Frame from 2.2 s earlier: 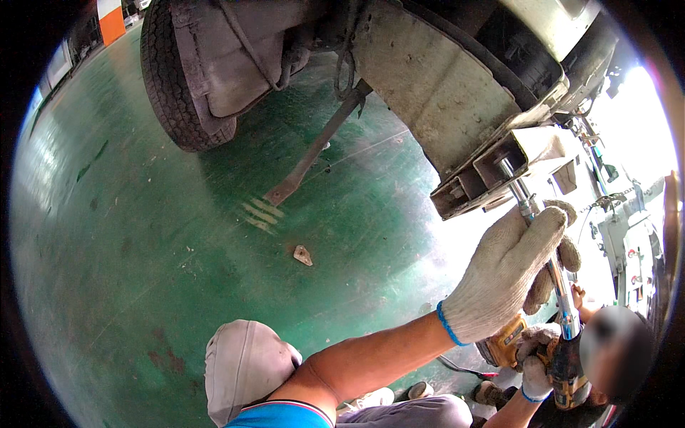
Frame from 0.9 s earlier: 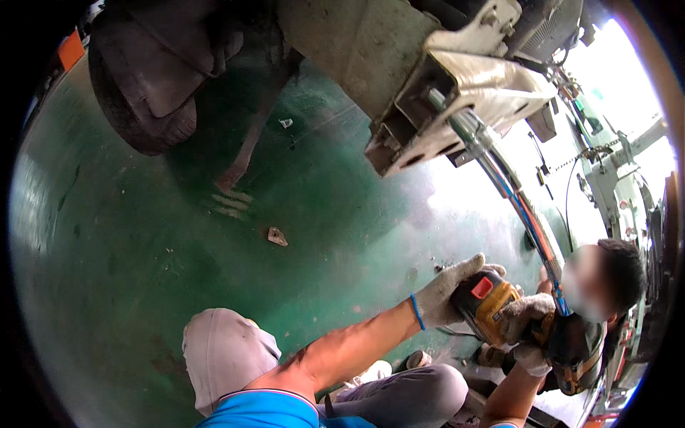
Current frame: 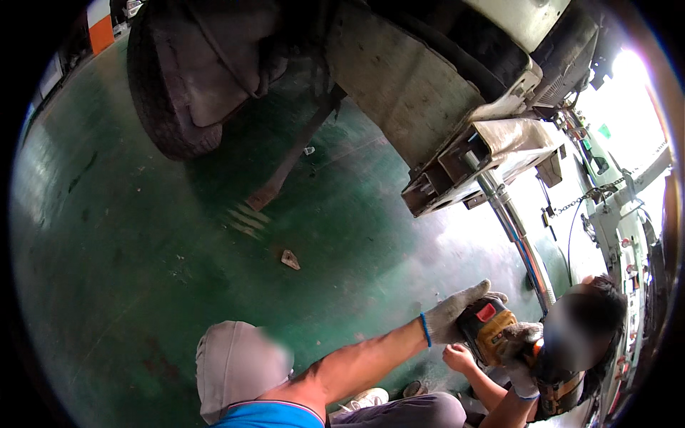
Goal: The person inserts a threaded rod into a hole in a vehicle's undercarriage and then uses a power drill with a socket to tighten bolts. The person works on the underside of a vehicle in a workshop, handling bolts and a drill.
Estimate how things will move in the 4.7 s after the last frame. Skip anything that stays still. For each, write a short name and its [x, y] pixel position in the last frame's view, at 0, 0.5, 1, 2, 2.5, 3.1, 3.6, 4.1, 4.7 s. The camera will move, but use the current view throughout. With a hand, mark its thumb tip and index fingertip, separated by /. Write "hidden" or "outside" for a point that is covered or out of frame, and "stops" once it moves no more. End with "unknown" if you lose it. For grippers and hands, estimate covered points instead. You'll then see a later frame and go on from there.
cordless impact wrench with socket extension: [545, 356] [549, 351] [564, 356] [561, 352] [548, 362] [552, 350] [546, 353] [551, 349] [552, 354]
left hand: [486, 282]/[505, 300] [486, 279]/[504, 296] [488, 285]/[504, 304] [490, 282]/[505, 300] [488, 280]/[503, 297] [483, 280]/[497, 296] [481, 279]/[496, 297] [445, 276]/[478, 292] [463, 285]/[495, 299]
right hand: [516, 335]/[519, 331] [513, 341]/[520, 325] [530, 347]/[526, 337] [518, 351]/[526, 341] [545, 353]/[550, 333] [526, 349]/[526, 333] [506, 343]/[511, 339] [511, 341]/[523, 325] [542, 360]/[529, 333]

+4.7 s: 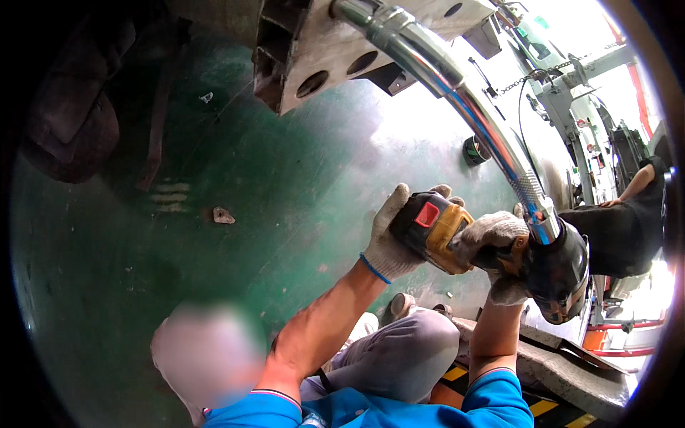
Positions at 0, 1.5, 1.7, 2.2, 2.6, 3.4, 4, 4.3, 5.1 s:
cordless impact wrench with socket extension: [541, 254] [548, 242] [551, 241] [545, 246] [546, 240] [541, 242] stops
right hand: [530, 265]/[504, 230] [548, 232]/[526, 210] [540, 245]/[509, 238] [500, 254]/[504, 229] [495, 252]/[509, 224] [483, 265]/[497, 230] [487, 261]/[498, 230] [487, 261]/[499, 235] [485, 259]/[500, 239]

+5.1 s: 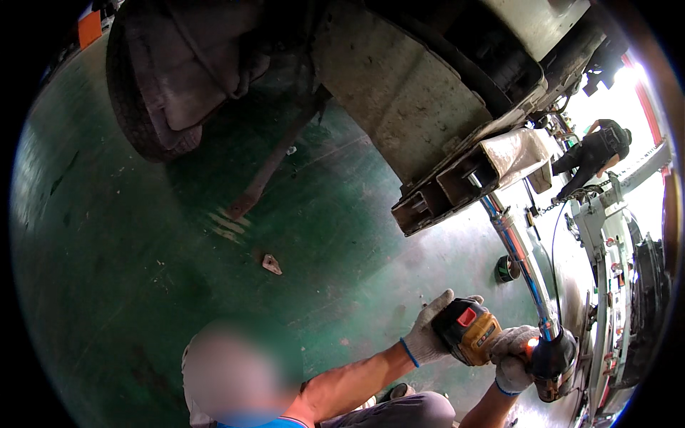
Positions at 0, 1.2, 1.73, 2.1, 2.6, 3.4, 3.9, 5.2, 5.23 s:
cordless impact wrench with socket extension: [545, 352] [545, 371] [545, 358] [541, 366] [541, 358] [538, 359] [542, 354] [542, 362] [542, 362]
left hand: [448, 291]/[478, 298] [550, 270]/[562, 255] [557, 260]/[557, 250] [559, 255]/[553, 267] [549, 260]/[553, 237] [552, 258]/[551, 242] [552, 255]/[546, 240] [453, 298]/[474, 308] [453, 298]/[475, 307]
right hand: [501, 360]/[515, 346] [505, 370]/[513, 353] [500, 369]/[509, 361] [493, 363]/[504, 362] [498, 376]/[514, 341] [496, 359]/[506, 352] [501, 351]/[512, 348] [492, 362]/[510, 357] [493, 363]/[510, 357]

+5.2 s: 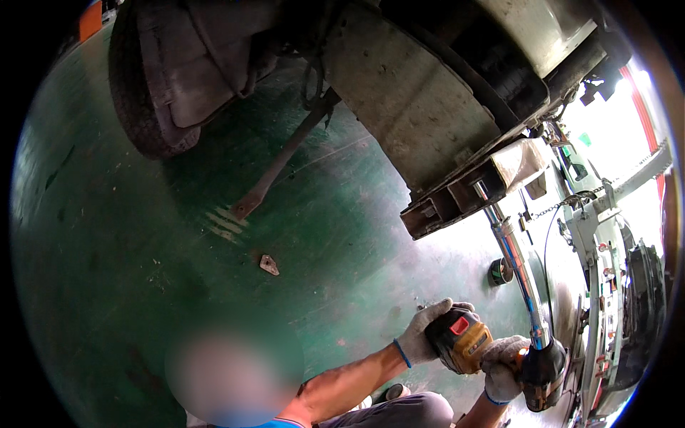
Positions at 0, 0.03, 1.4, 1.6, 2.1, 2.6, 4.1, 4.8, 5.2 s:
left hand: [447, 299]/[468, 309] [447, 299]/[468, 308] [422, 297]/[457, 305] [430, 302]/[461, 310] [433, 303]/[459, 310] [436, 302]/[461, 308] [439, 305]/[463, 311] [438, 302]/[463, 304] [436, 299]/[463, 301]
right hand: [486, 361]/[503, 356] [487, 361]/[503, 355] [522, 364]/[505, 337] [513, 363]/[512, 326] [498, 364]/[497, 361] [511, 358]/[502, 364] [489, 363]/[502, 364] [515, 358]/[516, 338] [503, 358]/[506, 345]

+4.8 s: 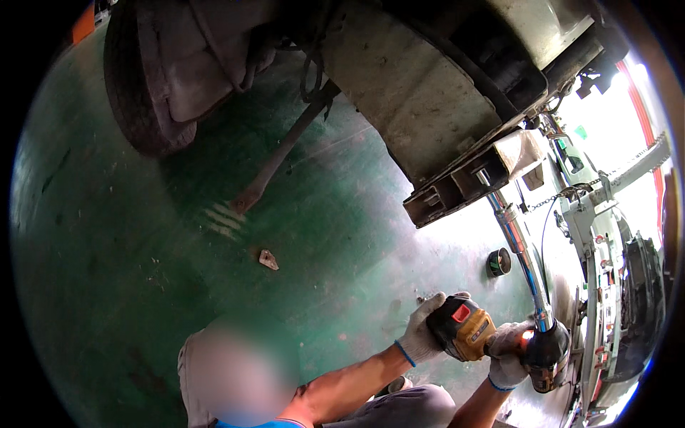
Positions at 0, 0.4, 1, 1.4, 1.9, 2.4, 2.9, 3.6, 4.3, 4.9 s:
left hand: [439, 294]/[464, 296] [437, 291]/[464, 293] [442, 293]/[462, 295] [500, 278]/[513, 262] [528, 277]/[533, 267] [534, 278]/[538, 273] [536, 280]/[539, 275] [457, 278]/[468, 273] [461, 294]/[475, 299] [459, 293]/[472, 298]
right hand: [517, 348]/[518, 328] [507, 347]/[509, 335] [498, 353]/[506, 329] [539, 341]/[526, 318] [537, 345]/[532, 327] [522, 349]/[527, 327] [514, 378]/[531, 335] [526, 344]/[508, 328] [527, 336]/[517, 337] [506, 351]/[515, 331]

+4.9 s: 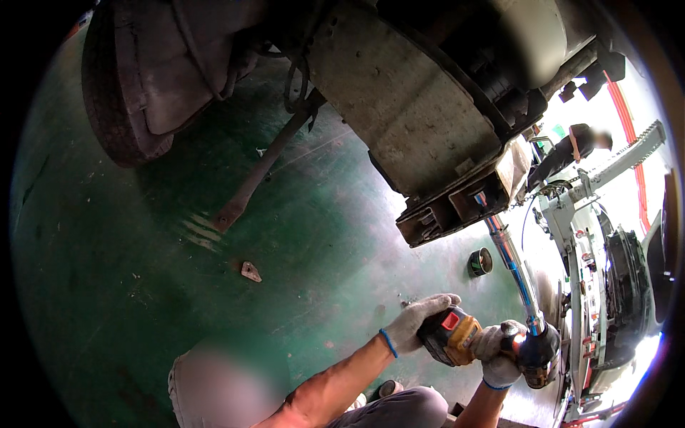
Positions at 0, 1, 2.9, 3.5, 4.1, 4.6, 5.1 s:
left hand: [444, 299]/[457, 302] [440, 299]/[453, 302] [420, 219]/[446, 216] [417, 218]/[443, 215] [421, 221]/[445, 217] [424, 217]/[446, 213] [424, 216]/[445, 211]
right hand: [494, 354]/[501, 334] [503, 358]/[514, 330] [498, 368]/[510, 340] [500, 369]/[515, 331] [508, 353]/[516, 329] [489, 360]/[507, 339] [508, 358]/[524, 322]

